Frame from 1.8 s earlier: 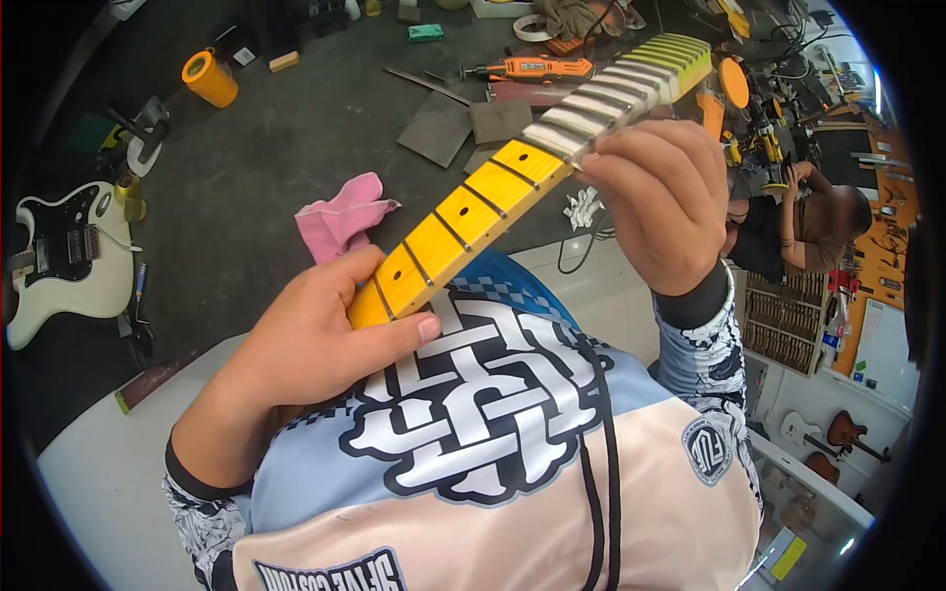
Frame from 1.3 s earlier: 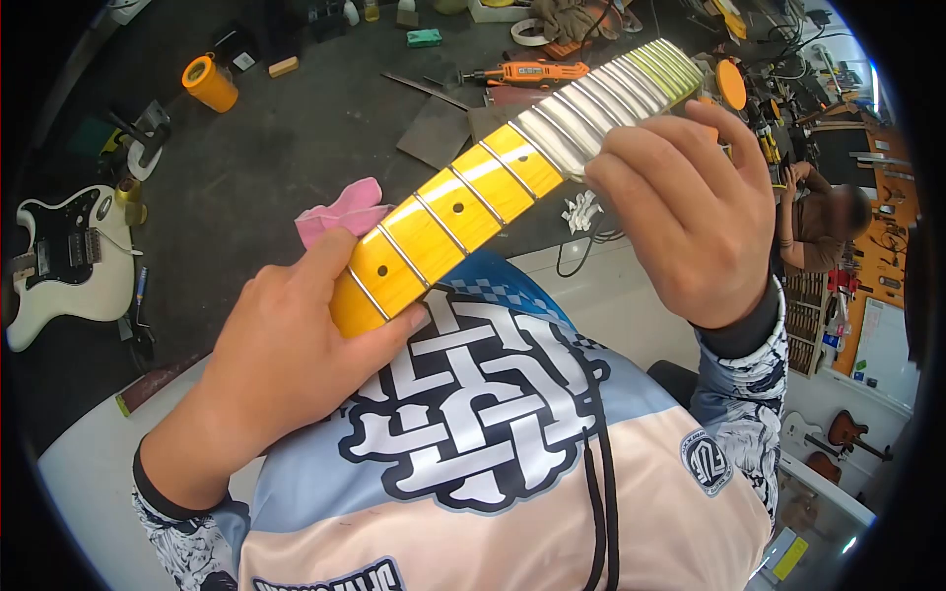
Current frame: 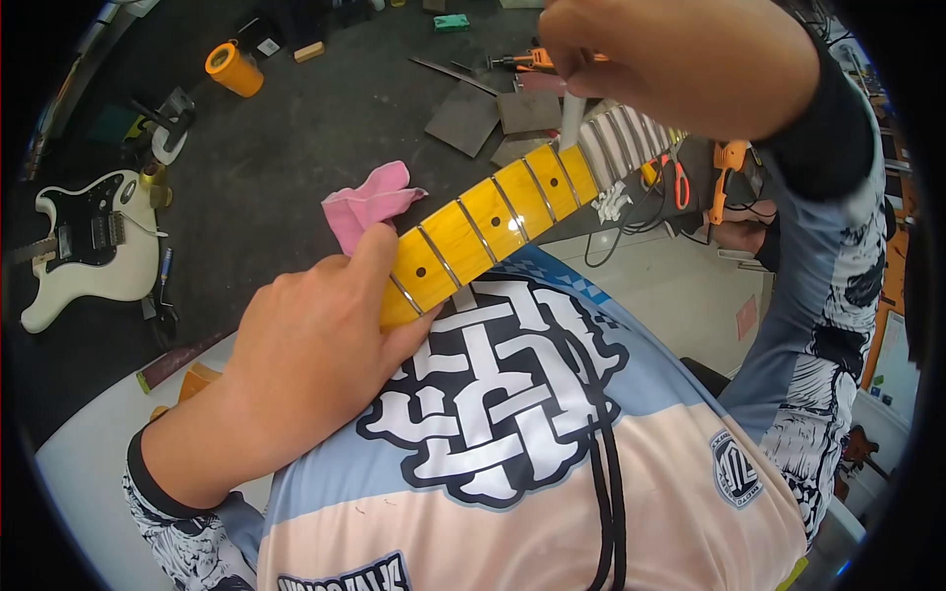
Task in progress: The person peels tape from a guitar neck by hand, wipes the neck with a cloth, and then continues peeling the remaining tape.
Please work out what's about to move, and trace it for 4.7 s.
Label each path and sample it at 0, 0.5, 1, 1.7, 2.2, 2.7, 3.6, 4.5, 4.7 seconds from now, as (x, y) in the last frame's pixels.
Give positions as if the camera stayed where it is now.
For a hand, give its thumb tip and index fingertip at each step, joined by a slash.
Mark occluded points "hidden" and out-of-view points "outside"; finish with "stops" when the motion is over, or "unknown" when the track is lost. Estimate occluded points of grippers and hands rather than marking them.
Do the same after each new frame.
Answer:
yellow maple guitar neck: (461, 242) (468, 247) (475, 266) (469, 279) (430, 228) (425, 175) (415, 131) (461, 152) (460, 148)
white masking tape strip: (571, 121) (562, 110) (572, 137) (555, 165) (598, 190) (616, 201) hidden hidden hidden
white masking tape strip: (596, 158) (598, 172) (619, 201) (618, 216) (535, 173) (479, 127) (498, 38) (551, 58) (557, 52)
left hand: (415, 316)/(370, 274) (405, 326)/(381, 257) (400, 339)/(376, 279) (387, 352)/(365, 297) (370, 303)/(334, 254) (377, 275)/(365, 259) (338, 252)/(351, 256) (412, 294)/(411, 257) (424, 290)/(421, 256)
right hand: (618, 88)/(613, 74) (573, 49)/(584, 45) (565, 88)/(578, 75) (540, 123)/(542, 116) (726, 15)/outside (603, 223)/(610, 209) (634, 156)/(647, 135) (594, 95)/(603, 60) (597, 90)/(605, 57)

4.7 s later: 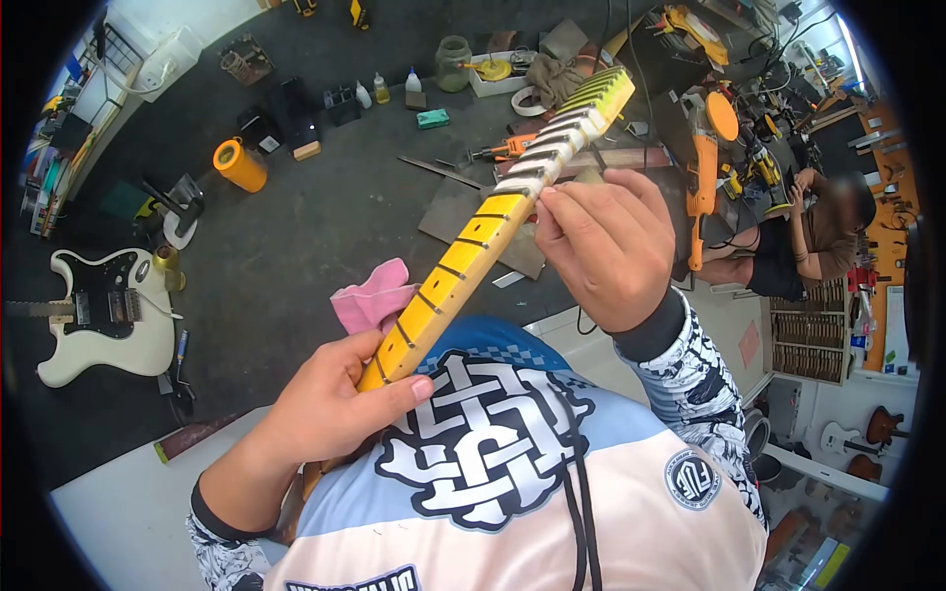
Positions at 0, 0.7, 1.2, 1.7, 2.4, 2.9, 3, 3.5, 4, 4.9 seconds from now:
yellow maple guitar neck: (449, 276) (460, 286) (466, 293) (464, 301) (453, 299) (451, 300) (451, 300) (456, 307) (463, 307) (467, 340)
white masking tape strip: (516, 186) (528, 207) (533, 212) (538, 222) (531, 218) (533, 219) (533, 219) (535, 221) (548, 209) (552, 213)
left hand: (433, 387)/(428, 358) (432, 390)/(426, 375) (440, 389)/(426, 382) (442, 399)/(416, 388) (430, 404)/(405, 386) (427, 398)/(381, 372) (427, 395)/(378, 369) (433, 398)/(384, 367) (433, 397)/(381, 362) (417, 407)/(386, 372)
right hand: (548, 216)/(551, 192) (559, 217)/(563, 194) (560, 243)/(561, 220) (570, 243)/(576, 225) (583, 237)/(565, 215) (603, 244)/(587, 221) (601, 240)/(584, 216) (588, 214)/(572, 205) (568, 173)/(564, 169) (549, 161)/(533, 146)

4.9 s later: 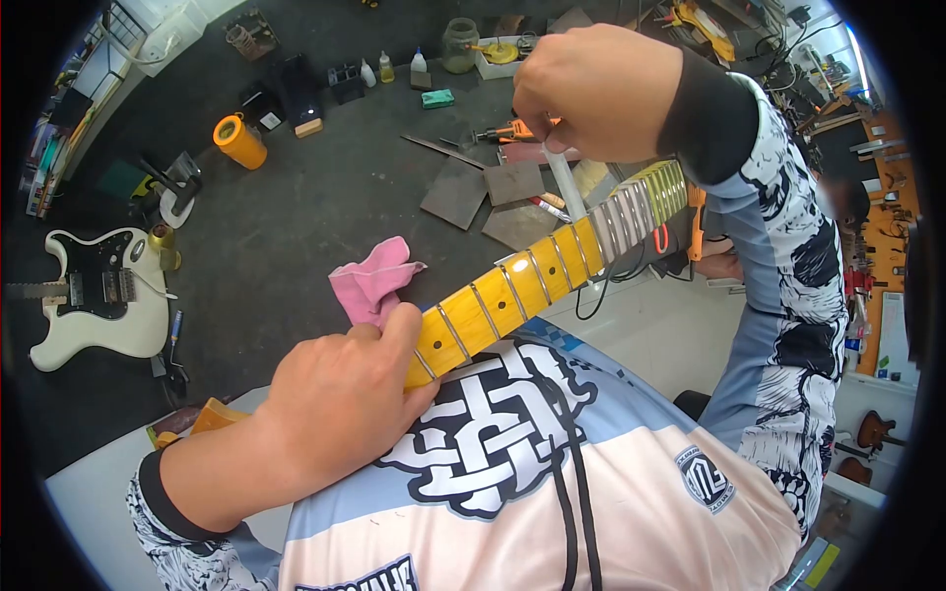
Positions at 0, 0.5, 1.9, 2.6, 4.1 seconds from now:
yellow maple guitar neck: (476, 313) (483, 332) (396, 245) (419, 236) (436, 265)
white masking tape strip: (566, 186) (570, 224) (601, 248) hidden hidden
white masking tape strip: (603, 235) (609, 275) (442, 201) (483, 160) (511, 172)
left hand: (422, 384)/(390, 346) (394, 387)/(387, 345) (358, 339)/(344, 321) (353, 356)/(366, 338) (398, 392)/(393, 343)
right hand: (565, 134)/(548, 118) (561, 176)/(560, 171) (605, 263)/(605, 250) (584, 265)/(597, 255) (550, 205)/(540, 179)

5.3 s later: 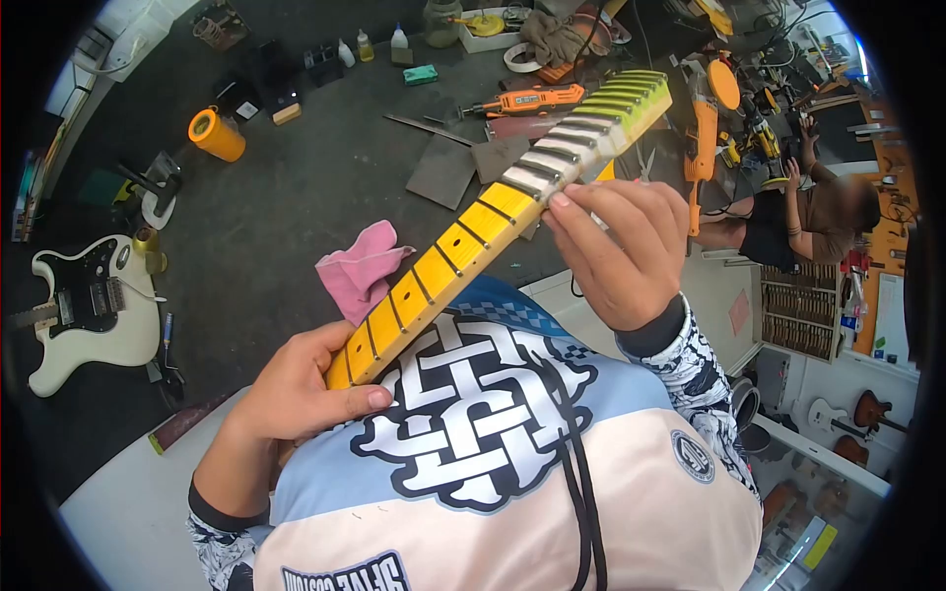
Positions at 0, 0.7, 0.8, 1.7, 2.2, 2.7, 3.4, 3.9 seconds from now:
yellow maple guitar neck: (436, 272) (430, 278) (427, 278) (423, 276) (414, 273) (413, 289) (411, 299) (399, 341)
white masking tape strip: (528, 182) (519, 192) (517, 191) (512, 195) (503, 196) (503, 192) (501, 182) (508, 228)
white masking tape strip: (538, 168) (534, 173) (530, 171) (526, 174) (521, 176) (542, 201) (533, 227) (546, 285)
left hand: (393, 404)/(385, 358) (383, 404)/(364, 368) (389, 402)/(372, 358) (385, 402)/(352, 353) (370, 384)/(314, 353) (362, 383)/(313, 352) (333, 379)/(305, 344) (286, 374)/(292, 368)
right hand: (558, 223)/(560, 196) (565, 221)/(563, 202) (564, 227)/(564, 205) (577, 233)/(563, 208) (571, 213)/(554, 207) (534, 174)/(531, 171) (516, 137)/(516, 126) (496, 180)/(498, 170)

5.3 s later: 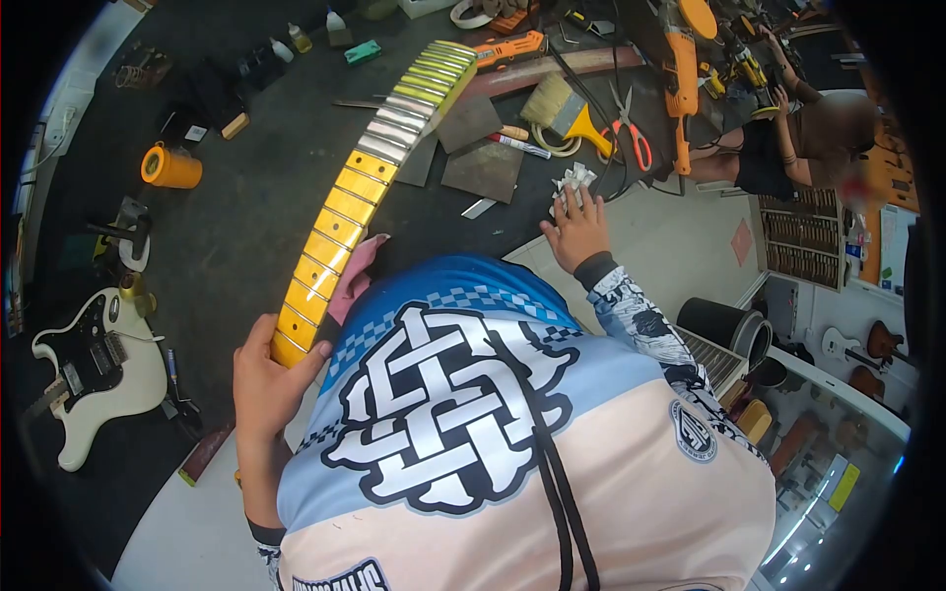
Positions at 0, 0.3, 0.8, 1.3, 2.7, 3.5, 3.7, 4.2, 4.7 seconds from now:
yellow maple guitar neck: (337, 230) (327, 221) (354, 233) (382, 262) (404, 226) (416, 222) (423, 205) (441, 201) (443, 216)
white masking tape strip: (381, 149) (369, 130) (426, 105) (475, 114) (484, 102) (498, 119) (517, 117) (545, 125) (574, 139)
left hand: (326, 346)/(294, 342) (323, 346)/(298, 333) (295, 405)/(312, 368) (317, 434)/(340, 382) (360, 420)/(360, 359) (350, 414)/(357, 357) (348, 404)/(353, 357) (365, 410)/(366, 363) (361, 399)/(363, 353)
right hand: (543, 227)/(558, 200) (546, 246)/(555, 200) (554, 156)/(555, 117) (517, 148)/(513, 121) (550, 139)/(546, 119) (559, 166)/(560, 120) (567, 168)/(567, 127) (584, 175)/(583, 145) (608, 191)/(615, 159)

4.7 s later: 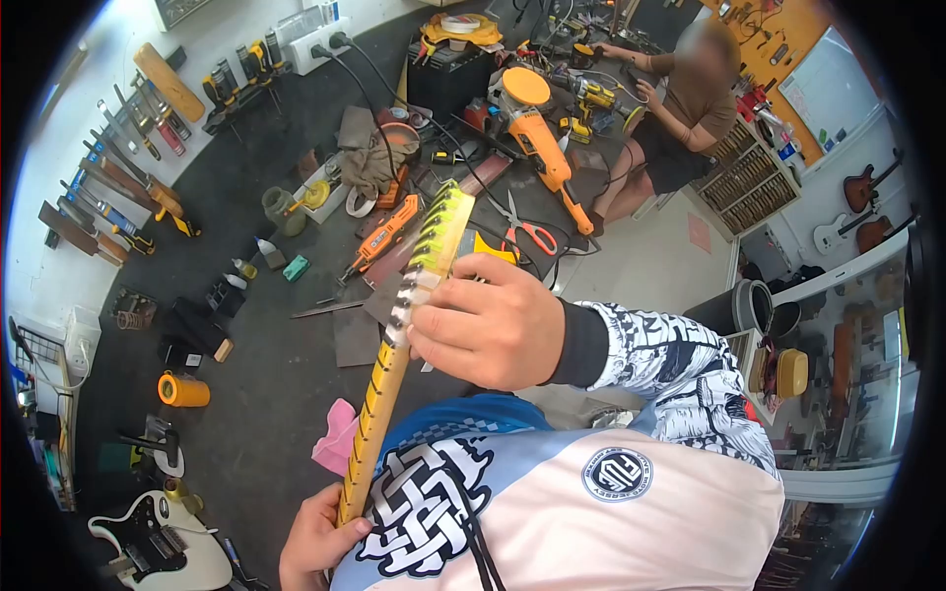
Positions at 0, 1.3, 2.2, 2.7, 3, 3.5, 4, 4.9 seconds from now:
yellow maple guitar neck: (381, 390) (470, 365) (424, 429) (435, 441) (424, 448) (403, 446) (396, 447) (379, 448)
white masking tape strip: (396, 334) (513, 275) (474, 358) (493, 388) (488, 395) (462, 388) (438, 384) (426, 351)
left hand: (369, 522)/(367, 496) (457, 478)/(445, 464) (399, 512)/(385, 489) (397, 529)/(379, 493) (391, 530)/(372, 494) (374, 515)/(336, 487) (367, 513)/(329, 499) (340, 496)/(318, 481)
right hand: (437, 348)/(422, 333) (555, 295)/(549, 271) (521, 380)/(506, 367) (534, 405)/(520, 403) (531, 413)/(515, 414) (508, 408)/(495, 400) (465, 376)/(458, 373) (407, 322)/(405, 315)

